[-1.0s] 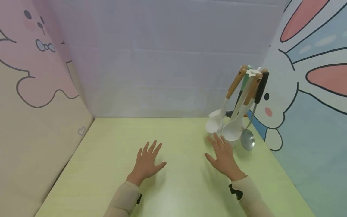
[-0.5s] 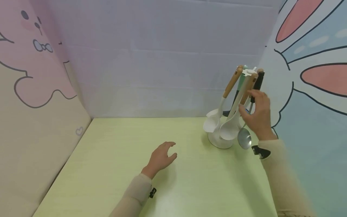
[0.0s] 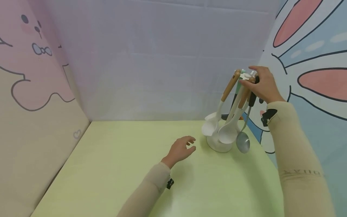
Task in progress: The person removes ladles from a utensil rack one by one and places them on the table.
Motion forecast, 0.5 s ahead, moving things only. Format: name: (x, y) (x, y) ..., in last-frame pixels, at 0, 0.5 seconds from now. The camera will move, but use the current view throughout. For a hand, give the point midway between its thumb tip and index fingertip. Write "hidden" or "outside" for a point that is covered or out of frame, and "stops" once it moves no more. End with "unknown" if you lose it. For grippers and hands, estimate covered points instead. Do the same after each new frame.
left hand: (194, 143) (201, 133)

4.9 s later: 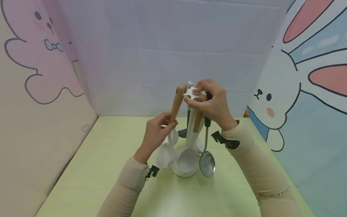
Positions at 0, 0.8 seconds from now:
white ladle with wooden handle: (171, 128) (151, 128)
left hand: (175, 120) (156, 120)

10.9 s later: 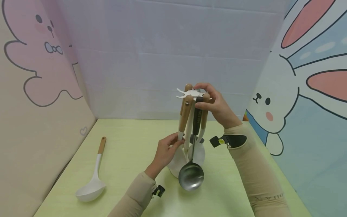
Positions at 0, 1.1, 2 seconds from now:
white ladle with wooden handle: (179, 138) (176, 138) (163, 137)
left hand: (183, 139) (179, 140) (165, 140)

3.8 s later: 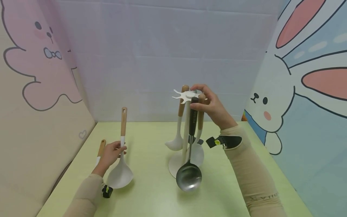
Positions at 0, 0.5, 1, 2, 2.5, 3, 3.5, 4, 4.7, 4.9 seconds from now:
white ladle with wooden handle: (123, 148) (121, 154) (121, 158) (121, 165) (119, 169) stops
steel ladle with black handle: (191, 145) (189, 145) (188, 145) (187, 145) (186, 145) (185, 144) (183, 144) stops
left hand: (124, 147) (122, 151) (122, 155) (123, 162) (121, 167) (120, 167) (120, 166) (123, 156) (172, 133) (182, 134)
right hand: (190, 98) (189, 98) (189, 98) (189, 99) (189, 100) (189, 100) (187, 100) (199, 86) (192, 90) (193, 90)

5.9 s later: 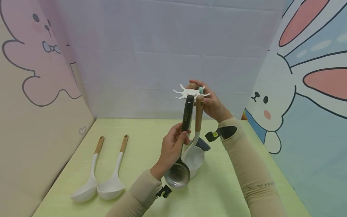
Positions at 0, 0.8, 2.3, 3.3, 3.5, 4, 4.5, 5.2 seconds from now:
steel ladle with black handle: (182, 142) (179, 141) (166, 142) (148, 149) (146, 152) (143, 157) (143, 161) (141, 164)
left hand: (186, 128) (183, 128) (170, 127) (149, 128) (148, 130) (147, 135) (146, 138) (145, 142)

